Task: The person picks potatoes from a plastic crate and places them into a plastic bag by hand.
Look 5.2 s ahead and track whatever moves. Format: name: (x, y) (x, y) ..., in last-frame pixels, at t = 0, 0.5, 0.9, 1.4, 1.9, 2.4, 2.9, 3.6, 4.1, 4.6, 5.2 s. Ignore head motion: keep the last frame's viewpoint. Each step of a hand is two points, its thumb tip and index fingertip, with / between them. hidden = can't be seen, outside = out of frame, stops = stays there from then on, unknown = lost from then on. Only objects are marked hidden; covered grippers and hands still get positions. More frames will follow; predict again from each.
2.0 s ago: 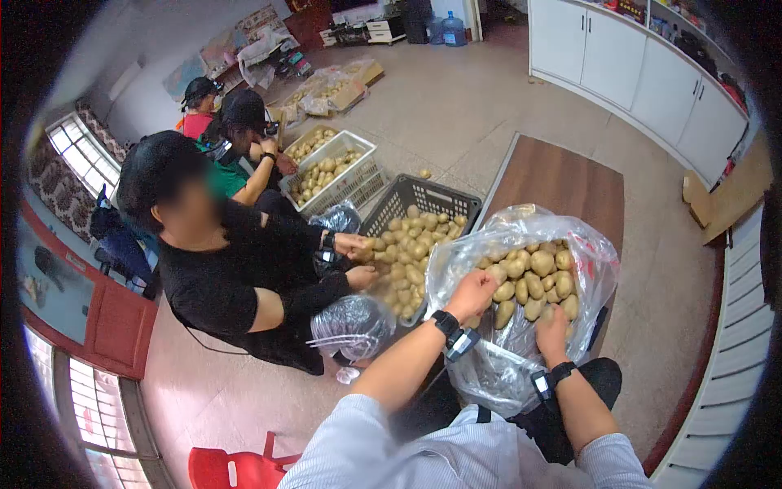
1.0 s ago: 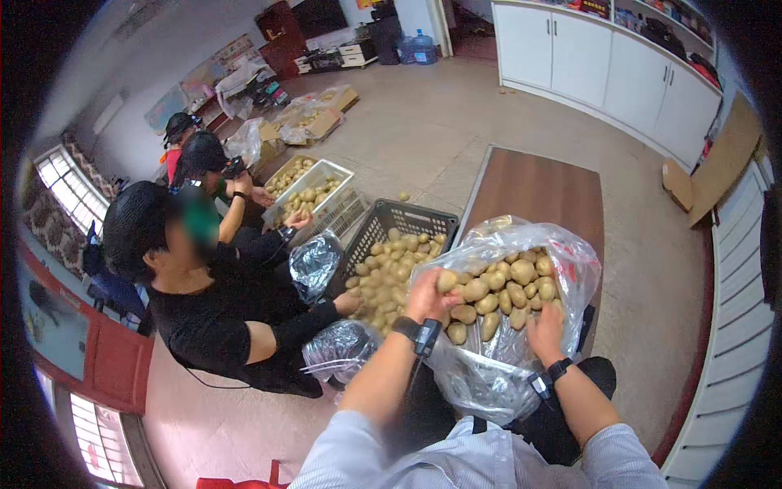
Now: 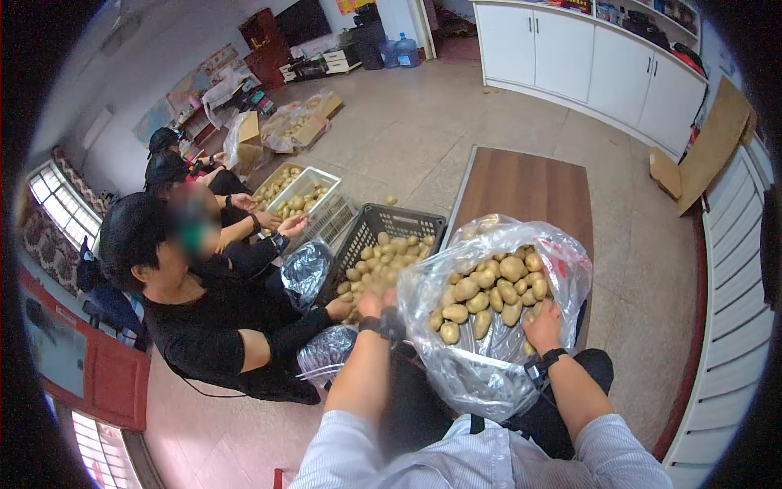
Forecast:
oval yellow potato: hidden hidden (514, 331) (527, 315) (530, 318) (479, 314) (442, 289) (374, 289) hidden hidden hidden
small yellow potato: hidden hidden hidden hidden hidden hidden hidden hidden hidden (515, 355) (501, 344)
left hand: (369, 285)/(374, 286) (388, 292)/(381, 295) (410, 280)/(410, 277) (426, 280)/(423, 277) (439, 284)/(439, 285) (476, 299)/(475, 307) (438, 275)/(443, 275) (388, 287)/(382, 293) (387, 292)/(381, 294) (399, 277)/(394, 271) (422, 277)/(421, 274)
right hand: (529, 320)/(546, 303) (515, 336)/(529, 312) (515, 337)/(525, 309) (517, 336)/(521, 322) (515, 336)/(516, 329) (478, 324)/(482, 308) (510, 350)/(519, 329) (521, 356)/(535, 332) (519, 358)/(531, 334) (513, 365)/(525, 339) (507, 349)/(505, 341)

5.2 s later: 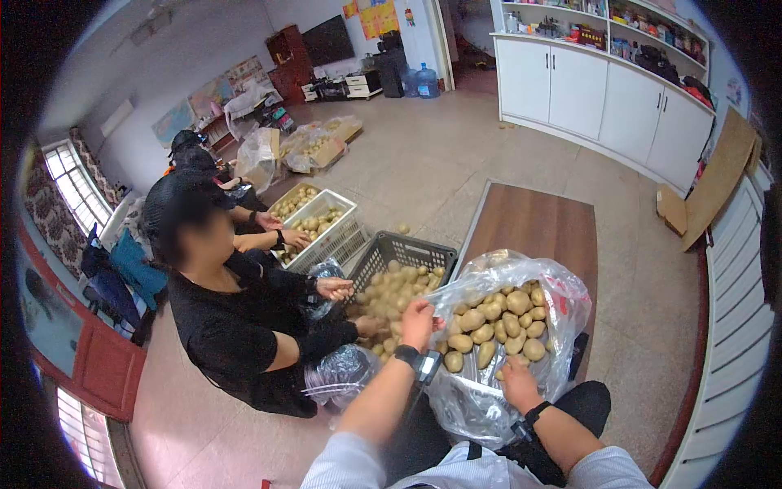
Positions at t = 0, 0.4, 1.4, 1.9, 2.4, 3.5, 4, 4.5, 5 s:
small yellow potato: (502, 374) (499, 373) (459, 324) (392, 308) hidden hidden hidden hidden hidden
oval yellow potato: (519, 362) (519, 362) (514, 363) (511, 364) (507, 367) (462, 324) (397, 303) (381, 315) hidden
left hand: (432, 306)/(430, 302) (448, 314)/(448, 314) (461, 318)/(465, 320) (402, 310)/(397, 304) (390, 313)/(386, 315) (458, 316)/(461, 317) (387, 301)/(390, 297) (382, 307)/(383, 310) (397, 320)/(381, 327)
right hand: (507, 380)/(506, 371) (505, 381)/(501, 372) (496, 361)/(501, 347) (516, 376)/(520, 360) (507, 377)/(511, 364) (497, 341)/(501, 334) (526, 349)/(542, 332) (520, 363)/(535, 343) (522, 365)/(531, 347)

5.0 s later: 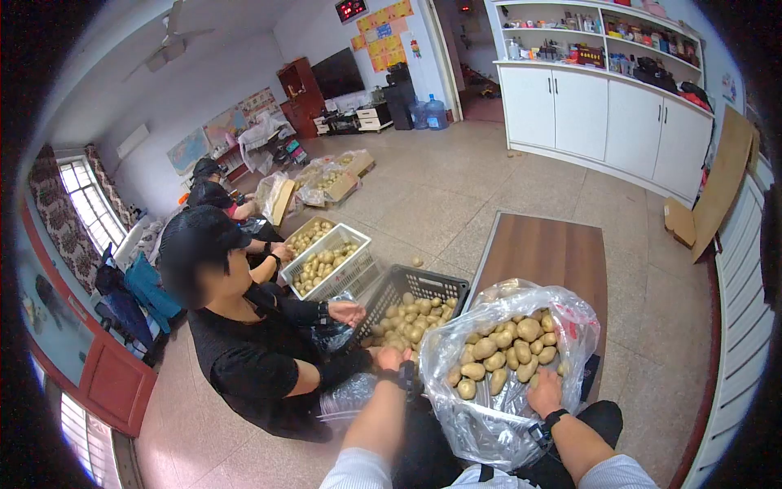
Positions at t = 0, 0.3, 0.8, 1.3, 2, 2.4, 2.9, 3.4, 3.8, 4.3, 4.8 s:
large oval potato: (536, 379) (539, 376) (519, 372) (489, 369) (477, 360) (436, 335) (400, 343) (394, 350) hidden hidden hidden
large round potato: hidden hidden hidden hidden hidden hidden hidden hidden (557, 345) (553, 360) (542, 368)
left hand: (411, 351)/(396, 357) (408, 349)/(397, 355) (428, 333)/(431, 332) (483, 352)/(484, 355) (472, 346)/(477, 351) (427, 326)/(436, 328) (397, 337)/(399, 339) (403, 357)/(396, 353) (409, 358)/(397, 360) (404, 343)/(404, 346) (414, 336)/(412, 333)
right hand: (533, 390)/(541, 372) (531, 383)/(543, 368) (516, 373)/(520, 370) (493, 366)/(491, 367) (497, 368)/(493, 368) (536, 377)/(543, 368) (560, 354)/(569, 339) (557, 351)/(560, 336) (555, 358)/(560, 336) (553, 368)/(558, 355) (539, 377)/(545, 361)

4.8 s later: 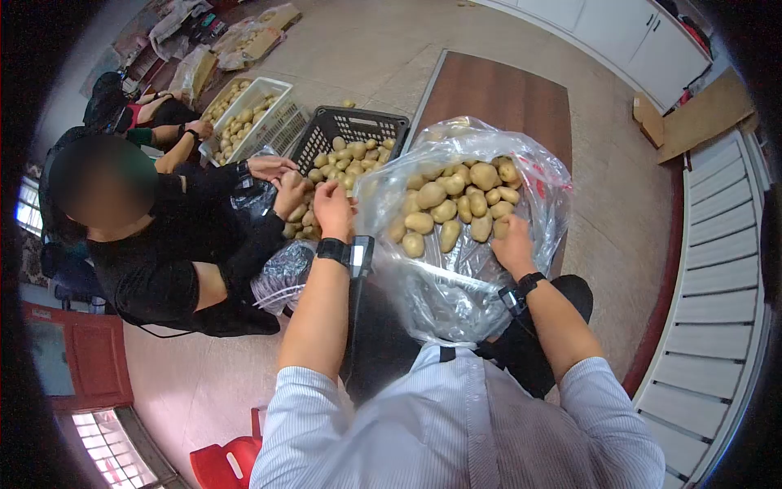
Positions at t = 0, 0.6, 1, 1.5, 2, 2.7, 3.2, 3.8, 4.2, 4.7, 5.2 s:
large round potato: (502, 227) (466, 224) (440, 223) (421, 227) (362, 192) (334, 211) (335, 213) (327, 206) hidden hidden hidden
oblong yellow potato: (481, 226) hidden hidden hidden (481, 229) (479, 228) (478, 233) (475, 240) (472, 245) (469, 236) (436, 229)
left hand: (342, 187)/(341, 183) (407, 197)/(407, 196) (433, 202)/(439, 213) (428, 200)/(436, 216) (348, 172)/(365, 176) (317, 198)/(330, 202) (336, 204)/(334, 207) (331, 210)/(330, 210) (340, 188)/(338, 183) (388, 189)/(387, 188) (433, 210)/(435, 214)
right hand: (499, 238)/(506, 219) (475, 221)/(469, 212) (455, 204)/(441, 214) (436, 217)/(436, 214) (476, 240)/(481, 223) (480, 235)/(486, 209) (480, 243)/(486, 220) (481, 252)/(481, 232) (479, 263)/(471, 246) (467, 242)/(467, 229) (444, 221)/(437, 222)

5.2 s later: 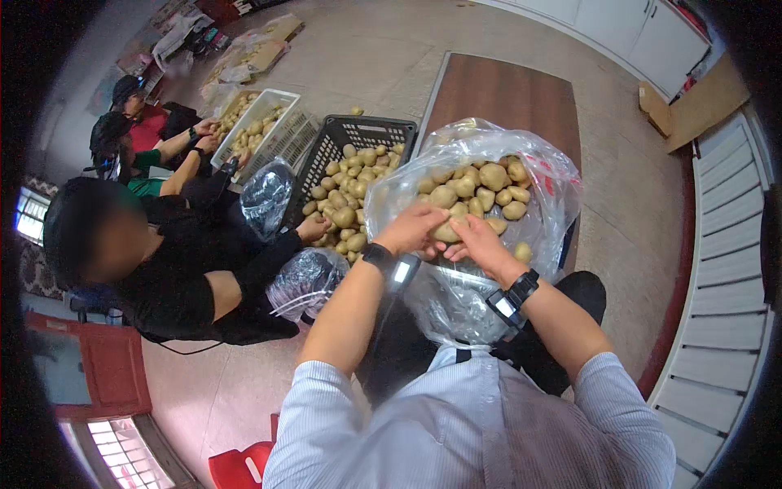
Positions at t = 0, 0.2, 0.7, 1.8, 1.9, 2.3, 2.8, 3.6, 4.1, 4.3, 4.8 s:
oblong yellow potato: (447, 231) (445, 232) (390, 188) hidden hidden hidden hidden hidden hidden hidden hidden
oval yellow potato: (495, 226) (495, 226) (487, 226) (485, 253) (483, 253) (476, 248) (437, 236) (332, 207) hidden hidden hidden
small pale potato: (523, 252) (523, 252) (523, 252) (523, 252) (523, 252) (523, 252) (523, 252) hidden hidden hidden (504, 244)
left hand: (443, 212)/(445, 216) (444, 215)/(446, 220) (376, 184)/(383, 182) (354, 224)/(349, 224) (352, 220)/(346, 221) (371, 193)/(377, 194) (436, 209)/(444, 214) (352, 202)/(342, 193) (346, 219)/(342, 216) (351, 230)/(353, 226) (341, 202)/(343, 198)
right hand: (454, 223)/(447, 224) (455, 220)/(449, 227) (492, 239)/(491, 219) (484, 258)/(486, 238) (482, 256)/(485, 237) (471, 241)/(471, 244) (442, 224)/(439, 216) (507, 254)/(519, 234) (509, 259)/(510, 239) (504, 257)/(508, 237) (497, 249)/(505, 234)

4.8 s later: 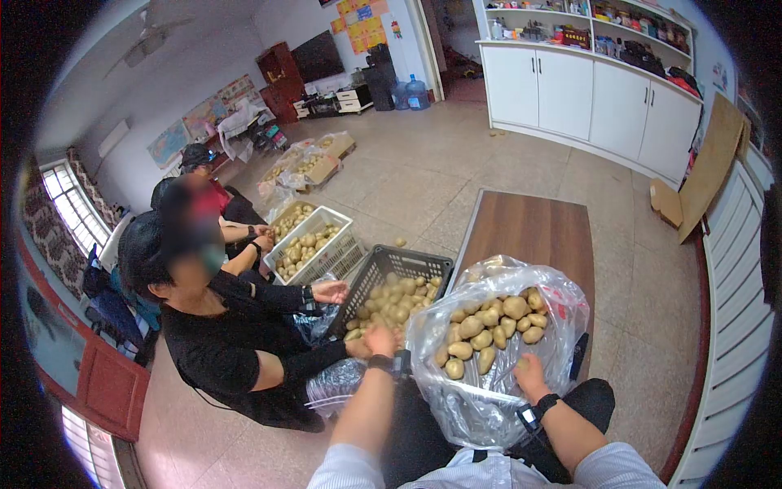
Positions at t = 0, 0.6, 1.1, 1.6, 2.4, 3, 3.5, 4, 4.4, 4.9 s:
small pale potato: (523, 364) (467, 349) (449, 333) (394, 317) hidden hidden hidden hidden hidden hidden
long tapered potato: (486, 359) (486, 359) (486, 359) (486, 359) (487, 359) (500, 370) (480, 346) (463, 344) (435, 319) (386, 318)
left hand: (384, 323)/(386, 320) (463, 330)/(465, 333) (450, 330)/(449, 325) (387, 312)/(386, 308) (390, 341)/(383, 343) (385, 334)/(383, 333) (435, 317)/(436, 316) (458, 329)/(465, 333) (427, 312)/(435, 311) (376, 318)/(381, 316)
right hand: (516, 369)/(524, 355) (471, 345)/(469, 354) (479, 350)/(484, 341) (491, 365)/(492, 345) (489, 372)/(486, 363) (505, 379)/(503, 368) (476, 353)/(481, 346) (470, 339)/(466, 334) (496, 346)/(502, 332) (516, 351)/(515, 338)

